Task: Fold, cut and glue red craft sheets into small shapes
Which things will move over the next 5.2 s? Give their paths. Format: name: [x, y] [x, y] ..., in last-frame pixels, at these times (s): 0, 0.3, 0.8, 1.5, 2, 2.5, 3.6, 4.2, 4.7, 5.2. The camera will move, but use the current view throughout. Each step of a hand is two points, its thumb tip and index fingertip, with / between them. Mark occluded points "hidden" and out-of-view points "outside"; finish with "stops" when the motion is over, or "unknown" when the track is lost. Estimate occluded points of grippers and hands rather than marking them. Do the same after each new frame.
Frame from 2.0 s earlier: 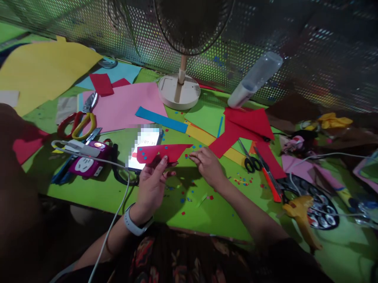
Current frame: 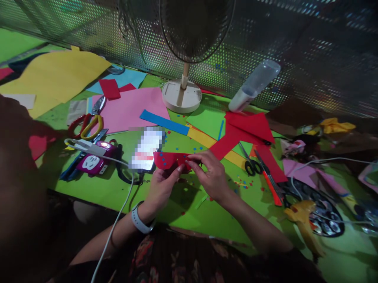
right hand: [191, 162]/[187, 158] [193, 160]/[190, 156] [193, 163]/[194, 161] [190, 164]/[192, 163] [190, 165]/[192, 165] [192, 164]/[191, 158] [190, 166]/[190, 165] stops

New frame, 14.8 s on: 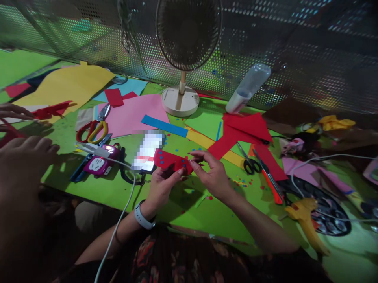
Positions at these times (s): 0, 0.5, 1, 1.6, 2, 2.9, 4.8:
left hand: [183, 171]/[181, 163] [183, 171]/[181, 164] [182, 170]/[181, 164] [183, 171]/[181, 164] [182, 170]/[181, 163] [182, 171]/[181, 164] [177, 164]/[177, 161]

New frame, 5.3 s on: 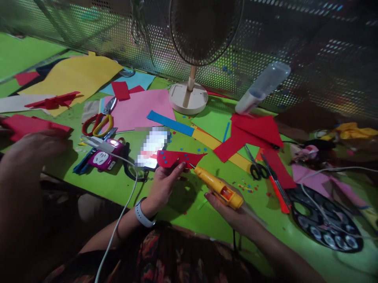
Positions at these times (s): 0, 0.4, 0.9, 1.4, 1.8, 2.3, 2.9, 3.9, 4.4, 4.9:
red paper shape with blue dots: [179, 159] [179, 159] [179, 159] [179, 159] [179, 159] [178, 159] [176, 161] [167, 151] [163, 150] [161, 149]
yellow hot glue gun: [220, 189] [218, 189] [219, 189] [219, 189] [218, 189] [219, 189] [224, 192] [314, 231] [310, 227] [310, 227]
left hand: [184, 165]/[185, 164] [185, 166]/[186, 163] [185, 166]/[186, 164] [185, 166]/[186, 163] [185, 166]/[186, 164] [185, 167]/[186, 164] [183, 168]/[184, 163] [171, 158]/[170, 153] [166, 157]/[165, 153] [164, 155]/[163, 153]
right hand: [207, 196]/[210, 196] [206, 195]/[209, 195] [206, 195]/[207, 192] [206, 194]/[207, 192] [205, 194]/[210, 196] [205, 194]/[209, 195] [214, 194]/[222, 196] [311, 224]/[309, 210] [205, 156]/[201, 158] [183, 149]/[182, 150]

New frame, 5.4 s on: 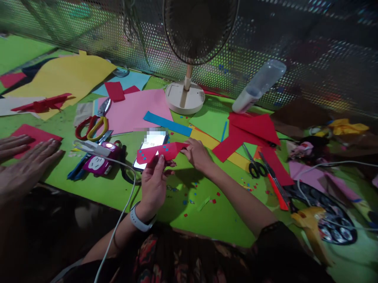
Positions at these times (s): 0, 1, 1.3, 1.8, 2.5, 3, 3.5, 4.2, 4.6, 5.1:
red paper shape with blue dots: [161, 153] [163, 153] [163, 153] [163, 153] [162, 153] [163, 154] [170, 159] stops
left hand: [164, 159]/[162, 155] [165, 159]/[163, 155] [166, 159]/[164, 156] [165, 159]/[163, 156] [166, 160]/[164, 156] [165, 159]/[164, 155] [177, 165]/[177, 159] [178, 166]/[179, 160] stops
right hand: [181, 149]/[180, 151] [182, 151]/[183, 151] [182, 152]/[182, 151] [182, 152]/[182, 152] [182, 152]/[182, 154] [192, 145]/[194, 145] [190, 159]/[189, 160] [188, 162]/[186, 158] [193, 154]/[194, 149] [190, 160]/[191, 161]

